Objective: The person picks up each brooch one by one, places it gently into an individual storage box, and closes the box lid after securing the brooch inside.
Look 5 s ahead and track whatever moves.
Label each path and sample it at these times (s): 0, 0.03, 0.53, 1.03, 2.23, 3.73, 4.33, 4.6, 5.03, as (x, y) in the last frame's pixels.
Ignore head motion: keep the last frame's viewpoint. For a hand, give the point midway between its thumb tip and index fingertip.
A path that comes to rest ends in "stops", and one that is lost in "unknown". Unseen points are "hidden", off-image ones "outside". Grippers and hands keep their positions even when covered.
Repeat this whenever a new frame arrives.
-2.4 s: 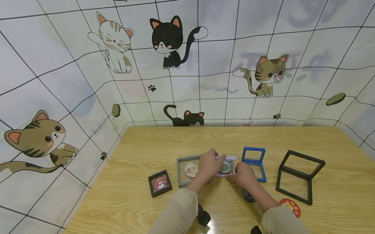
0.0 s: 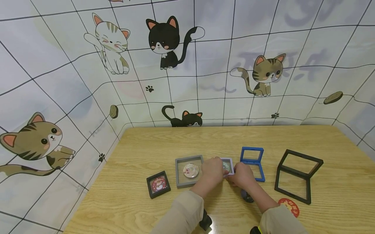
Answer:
round blue portrait brooch: (247, 196) (247, 196) (247, 196) (249, 195) (253, 183) (254, 170) stops
right hand: (232, 178) (232, 178) (238, 180) (258, 192) (258, 186) (260, 174) (259, 174) stops

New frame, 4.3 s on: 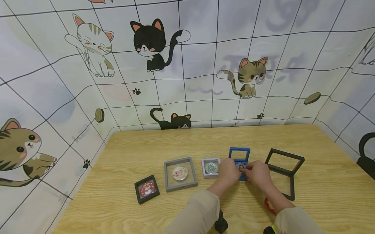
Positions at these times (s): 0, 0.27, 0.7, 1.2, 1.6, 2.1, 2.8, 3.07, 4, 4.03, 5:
left hand: (238, 171) (238, 171) (239, 172) (240, 172) (233, 150) (236, 150) (239, 159) (239, 163) (240, 172) stops
right hand: (246, 173) (245, 171) (245, 171) (246, 172) (250, 175) (249, 181) stops

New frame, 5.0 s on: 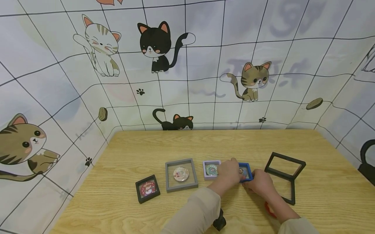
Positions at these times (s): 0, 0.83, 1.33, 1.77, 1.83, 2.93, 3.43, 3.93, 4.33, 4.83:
round red and yellow brooch: (274, 209) (274, 209) (274, 209) (276, 209) (276, 209) (275, 206) (276, 201) (277, 191) (278, 187) (280, 183)
left hand: (241, 173) (242, 174) (255, 192) (266, 204) (267, 205) (274, 205) (273, 200) (274, 192) (276, 184) (277, 182)
right hand: (250, 184) (251, 185) (265, 185) unknown

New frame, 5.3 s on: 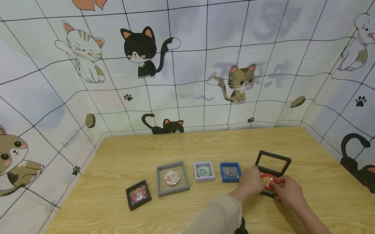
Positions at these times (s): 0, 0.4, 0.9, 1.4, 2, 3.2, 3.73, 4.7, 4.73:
left hand: (264, 182) (263, 182) (264, 184) (266, 181) (266, 184) (262, 165) (273, 159) (273, 164) (273, 165)
right hand: (277, 185) (276, 185) (276, 185) (276, 185) (276, 186) (281, 191) stops

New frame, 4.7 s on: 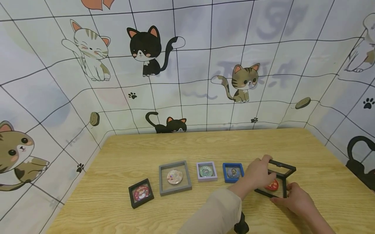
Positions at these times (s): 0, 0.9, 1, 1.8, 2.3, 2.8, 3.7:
left hand: (276, 166) (275, 171) (274, 173) (268, 182) (265, 187) (269, 186) unknown

